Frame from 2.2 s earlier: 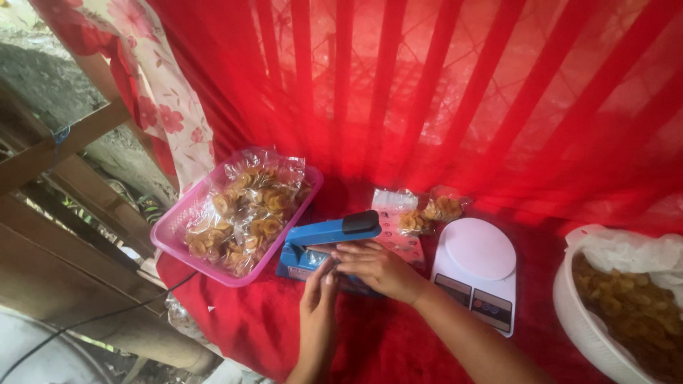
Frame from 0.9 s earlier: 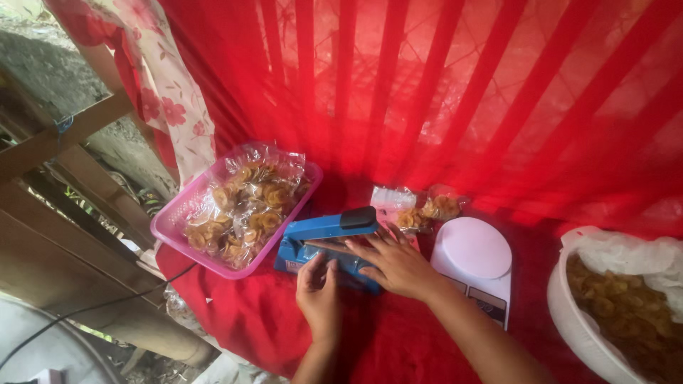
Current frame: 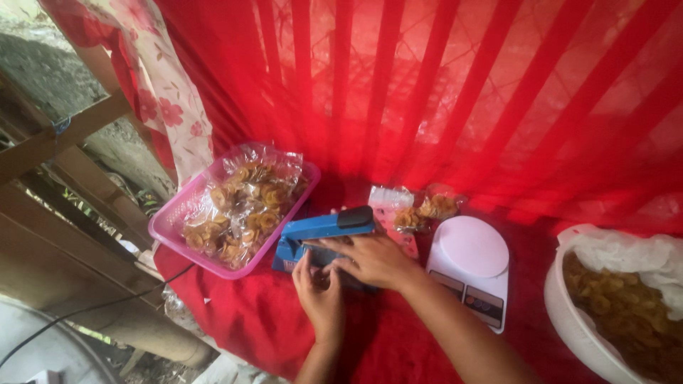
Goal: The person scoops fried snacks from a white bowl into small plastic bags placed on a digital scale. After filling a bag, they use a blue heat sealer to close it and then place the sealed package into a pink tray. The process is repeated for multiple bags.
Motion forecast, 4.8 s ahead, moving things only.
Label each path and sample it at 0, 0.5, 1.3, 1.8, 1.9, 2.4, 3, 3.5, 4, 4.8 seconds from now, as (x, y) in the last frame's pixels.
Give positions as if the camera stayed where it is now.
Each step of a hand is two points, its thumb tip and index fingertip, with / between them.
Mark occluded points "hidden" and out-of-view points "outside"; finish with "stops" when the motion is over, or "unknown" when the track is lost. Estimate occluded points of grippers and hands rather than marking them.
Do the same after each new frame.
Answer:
clear bag filled with fried snacks: (327, 253) (323, 254) (328, 254) (332, 254) (331, 253) (335, 249) (332, 236) stops
left hand: (335, 268)/(311, 251) (336, 267)/(310, 249) (338, 267)/(310, 249) (337, 267)/(309, 250) (337, 268)/(309, 249) (338, 267)/(307, 249) (338, 267)/(307, 249) (319, 263)/(320, 258) (330, 257)/(337, 267) (335, 255)/(341, 265)
right hand: (336, 265)/(321, 237) (333, 264)/(319, 240) (346, 270)/(334, 237) (358, 268)/(347, 237) (365, 268)/(354, 238) (372, 246)/(368, 224) (370, 253)/(362, 236) stops

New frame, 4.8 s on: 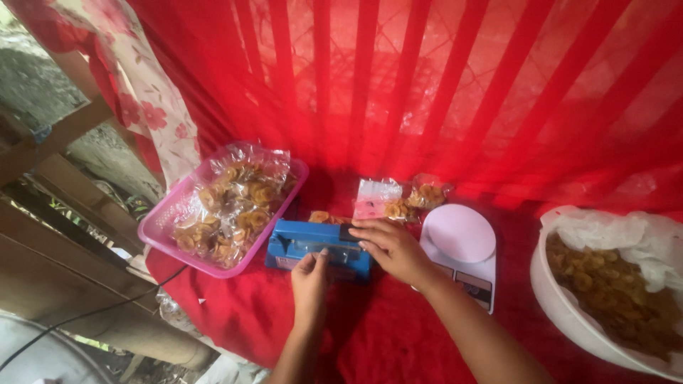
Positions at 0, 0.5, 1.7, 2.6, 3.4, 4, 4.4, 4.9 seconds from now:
clear bag filled with fried snacks: (323, 228) (326, 238) (328, 227) (328, 226) (328, 226) (389, 224) (460, 219) (464, 215)
left hand: (324, 250)/(331, 259) (324, 245)/(333, 252) (327, 250)/(333, 259) (329, 250)/(334, 259) (330, 250)/(337, 258) (395, 228)/(402, 237) (441, 191)/(422, 171) (460, 221)/(462, 201)
right hand: (361, 244)/(351, 230) (349, 220)/(337, 211) (357, 248)/(348, 232) (358, 245)/(350, 231) (358, 244)/(348, 231) (405, 249)/(402, 211) (464, 222)/(455, 206) (468, 218)/(460, 209)

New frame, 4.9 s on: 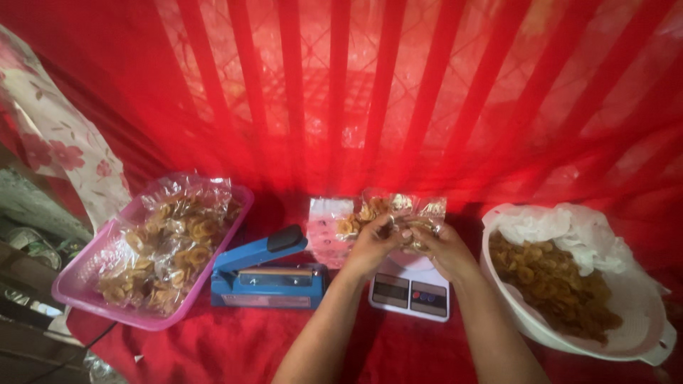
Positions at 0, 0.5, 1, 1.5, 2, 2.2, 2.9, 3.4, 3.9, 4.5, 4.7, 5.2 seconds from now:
clear bag filled with fried snacks: (414, 226) (399, 222) (169, 205) (174, 213) (174, 213) (174, 213) (174, 213) (174, 213) (174, 213) hidden hidden hidden
small clear plastic bag: hidden hidden hidden hidden hidden (341, 250) (419, 217) (416, 191) (442, 204) (452, 208) (455, 210) (454, 215)
left hand: (407, 235)/(407, 215) (376, 215)/(383, 210) (156, 194)/(144, 193) (342, 266)/(343, 253) (343, 257)/(339, 241) (343, 240)/(337, 237) (386, 205)/(402, 205) (419, 188)/(416, 192) (438, 199)/(433, 198) (439, 216)/(452, 205) (442, 218)/(453, 205) (440, 224)/(452, 212)
right hand: (416, 231)/(408, 222) (417, 237)/(403, 216) (400, 238)/(390, 229) (394, 245)/(386, 244) (352, 264)/(352, 250) (349, 270)/(349, 265) (462, 202)/(453, 202) (476, 194)/(481, 187) (465, 203)/(474, 197) (528, 236)/(525, 225) (593, 287)/(593, 275) (580, 282)/(579, 269)

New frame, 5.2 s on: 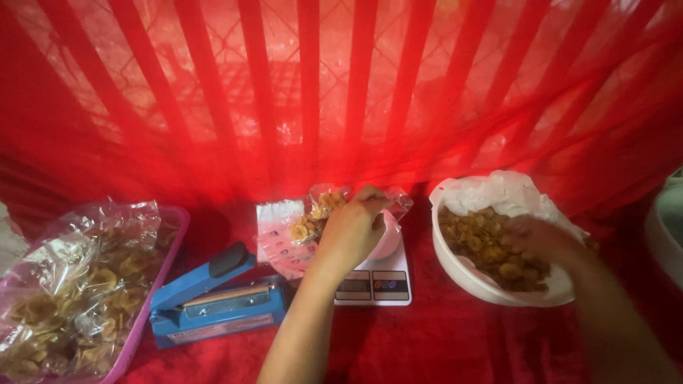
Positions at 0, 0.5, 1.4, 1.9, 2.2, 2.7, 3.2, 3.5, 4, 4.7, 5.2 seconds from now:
small clear plastic bag: (392, 205) (393, 203) (385, 223) (395, 221) (397, 228) (398, 234) (391, 221) (396, 228) (398, 228) (395, 226) (387, 226)
left hand: (379, 217)/(390, 202) (381, 217)/(390, 204) (385, 227)/(394, 212) (382, 229)/(392, 213) (384, 232)/(392, 218) (396, 237)/(405, 225) (380, 231)/(390, 214) (387, 238)/(394, 221) (385, 234)/(397, 215) (384, 235)/(393, 217) (381, 231)/(386, 214)
right hand: (513, 242)/(510, 229) (532, 245)/(530, 237) (396, 230)/(399, 226) (526, 242)/(524, 243) (528, 237)/(529, 234) (414, 230)/(412, 225) (520, 236)/(521, 237) (507, 238)/(505, 232) (523, 250)/(523, 240) (463, 215)/(457, 212) (394, 221)/(387, 210)

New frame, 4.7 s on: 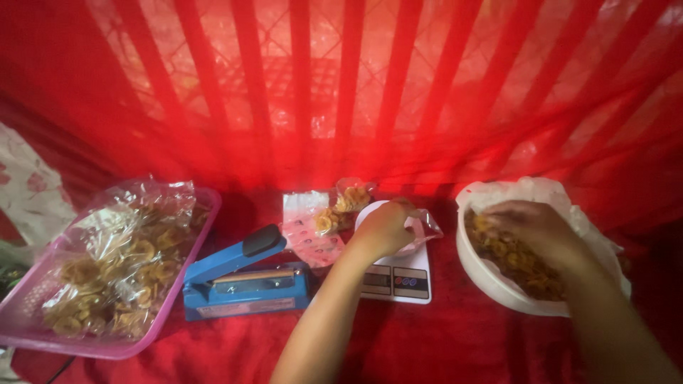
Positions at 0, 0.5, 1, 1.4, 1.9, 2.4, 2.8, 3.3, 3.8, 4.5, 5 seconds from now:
right hand: (491, 221)/(485, 218) (423, 220)/(416, 208) (548, 219)/(550, 220) (552, 246)/(555, 247) (546, 228)/(541, 226) (441, 226)/(437, 214) (558, 253)/(556, 253) (548, 255)/(541, 252) (541, 259)/(535, 253) (509, 241)/(502, 238) (514, 233)/(508, 226)

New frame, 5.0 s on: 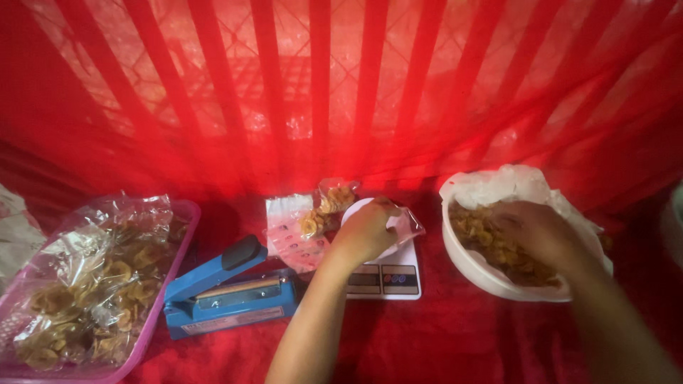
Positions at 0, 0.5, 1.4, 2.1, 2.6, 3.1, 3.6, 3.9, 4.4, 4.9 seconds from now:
fried snack chip: hidden hidden hidden (516, 233) (432, 225) hidden hidden hidden hidden hidden
left hand: (393, 234)/(400, 216) (395, 237)/(399, 222) (397, 232)/(399, 213) (396, 234)/(403, 215) (404, 233)/(407, 219) (399, 231)/(403, 212) (399, 236)/(401, 216) (397, 236)/(403, 217) (409, 234)/(406, 218) (396, 232)/(395, 210)
right hand: (497, 224)/(491, 217) (513, 255)/(519, 251) (528, 252)/(527, 256) (525, 232)/(518, 229) (445, 229)/(433, 225) (510, 227)/(503, 223) (509, 263)/(518, 262) (506, 243)/(505, 244) (415, 229)/(419, 225) (532, 234)/(532, 233)

